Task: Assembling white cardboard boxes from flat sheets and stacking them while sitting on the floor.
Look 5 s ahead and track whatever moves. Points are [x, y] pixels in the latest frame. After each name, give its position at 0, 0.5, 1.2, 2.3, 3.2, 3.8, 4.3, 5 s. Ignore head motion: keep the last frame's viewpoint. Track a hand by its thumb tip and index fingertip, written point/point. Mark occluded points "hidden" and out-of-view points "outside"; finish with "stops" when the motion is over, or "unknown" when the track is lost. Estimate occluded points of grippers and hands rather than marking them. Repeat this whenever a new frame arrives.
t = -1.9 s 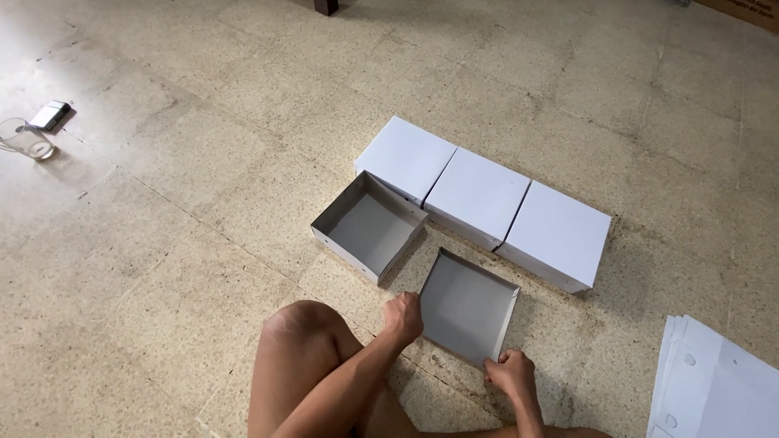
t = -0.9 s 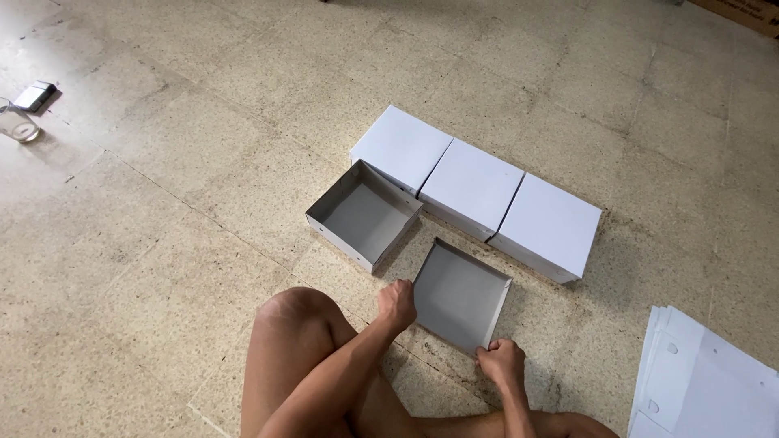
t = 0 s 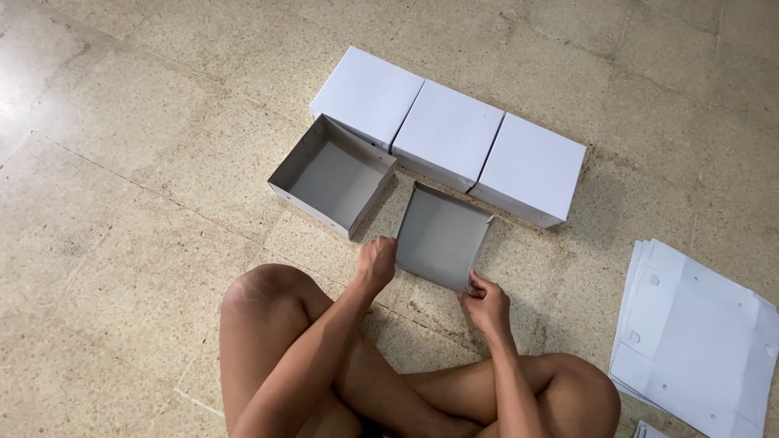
shallow white cardboard lid: [443, 237] [437, 273] [427, 302] [437, 297] [439, 289] [501, 251] [500, 286] [495, 285]
white cardboard box base with holes: [332, 176] [332, 176] [332, 176] [332, 176] [332, 176] [352, 196] [392, 223] [415, 215]
left hand: [387, 262]/[389, 260] [408, 261]/[387, 270] [397, 253]/[399, 244] [401, 239]/[404, 254] [421, 235]/[407, 212] [378, 246]/[392, 237] [381, 225]/[375, 188] [365, 242]/[366, 199]
right hand: [459, 295]/[471, 271] [464, 296]/[484, 317] [467, 281]/[481, 257] [497, 275]/[493, 261] [512, 273]/[495, 275] [576, 290]/[566, 280] [557, 327]/[559, 312] [541, 307]/[539, 311]

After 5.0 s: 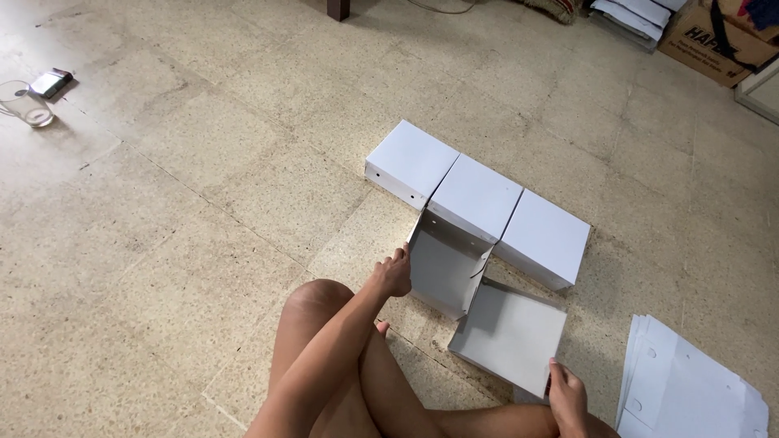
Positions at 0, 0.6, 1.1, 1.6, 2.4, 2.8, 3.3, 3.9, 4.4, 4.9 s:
shallow white cardboard lid: [510, 336] [541, 294] [491, 238] [484, 221] [472, 234] [467, 236] [468, 246] [478, 241] [472, 244] [467, 277]
white cardboard box base with holes: [446, 262] [448, 281] [451, 280] [458, 280] [459, 281] [456, 283] [457, 288] [458, 290] [458, 288] [442, 316]
left hand: [402, 278]/[406, 242] [414, 290]/[410, 252] [421, 299]/[411, 255] [424, 291]/[412, 254] [419, 297]/[416, 258] [417, 296]/[421, 257] [421, 297]/[420, 255] [420, 298]/[424, 259] [421, 304]/[422, 259] [424, 297]/[417, 250]
right hand: [554, 359]/[550, 366] [587, 305]/[591, 288] [528, 248]/[528, 228] [516, 235]/[516, 214] [496, 249]/[496, 229] [488, 250]/[489, 232] [487, 263]/[487, 245] [498, 259]/[502, 241] [488, 260]/[491, 243] [455, 317]/[460, 297]

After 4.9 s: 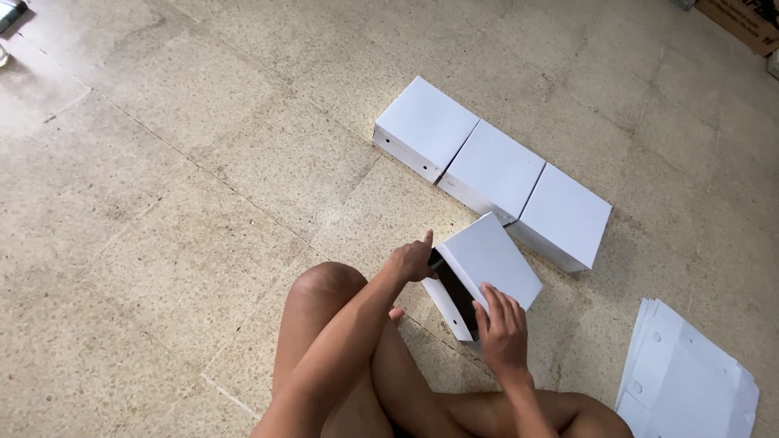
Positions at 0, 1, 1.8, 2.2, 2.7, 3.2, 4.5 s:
shallow white cardboard lid: [491, 264] [491, 263] [499, 226] [491, 231] [492, 230] [492, 229] [487, 225]
white cardboard box base with holes: [455, 298] [468, 307] [519, 266] [539, 255] [518, 244] [512, 241] [521, 240]
left hand: [437, 279]/[431, 228] [447, 293]/[484, 282] [490, 260]/[504, 232] [481, 232]/[495, 212] [485, 240]/[497, 219] [486, 248]/[499, 225] [459, 218]/[475, 231]
right hand: [475, 306]/[483, 286] [474, 318]/[489, 311] [495, 303]/[534, 286] [518, 287]/[547, 259] [496, 270]/[523, 244] [486, 263]/[517, 239] [533, 293]/[531, 266]

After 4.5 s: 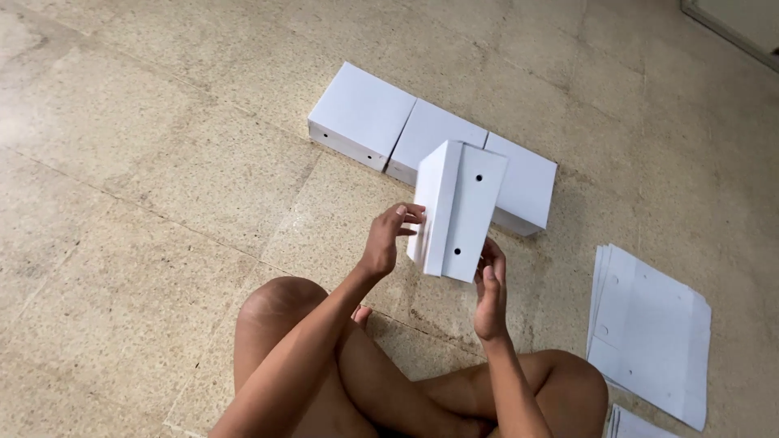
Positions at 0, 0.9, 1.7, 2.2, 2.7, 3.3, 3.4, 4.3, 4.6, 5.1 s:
shallow white cardboard lid: [433, 207] [453, 236] [443, 240] [438, 228] [439, 228] [443, 225] [443, 224] [469, 247] [459, 234] [434, 146]
white cardboard box base with holes: [469, 215] [476, 247] [462, 258] [459, 254] [461, 251] [461, 242] [462, 241] [454, 273] [449, 255] [421, 174]
left hand: [403, 205]/[423, 214] [447, 261]/[453, 239] [457, 284]/[460, 250] [433, 258]/[444, 237] [434, 252]/[443, 231] [445, 260]/[454, 230] [444, 260]/[441, 221] [424, 249]/[395, 223] [403, 236]/[398, 229] [382, 228]/[367, 215]
right hand: [488, 267]/[484, 239] [472, 306]/[472, 277] [475, 298]/[501, 271] [472, 284]/[493, 263] [476, 282]/[496, 260] [459, 277]/[482, 252] [460, 276]/[493, 248] [503, 305]/[488, 287] [495, 296]/[466, 281] [450, 203]/[427, 206]

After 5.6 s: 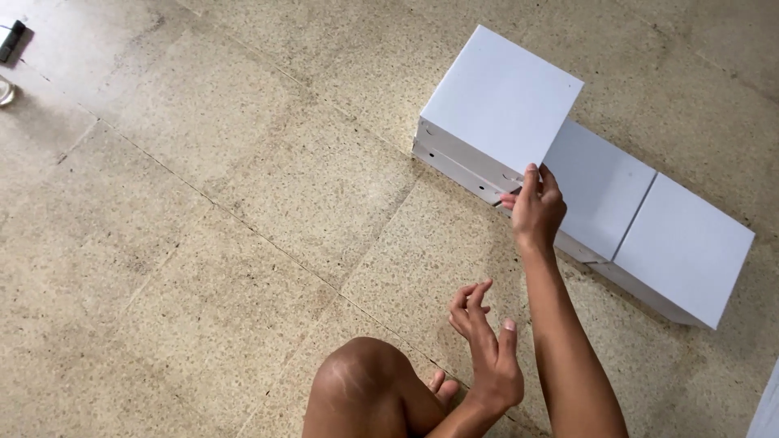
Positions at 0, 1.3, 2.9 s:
left hand: [506, 318]/[494, 282] [520, 333]/[518, 306] outside/[706, 437]
right hand: [535, 166]/[529, 163] [514, 340]/[538, 312] outside

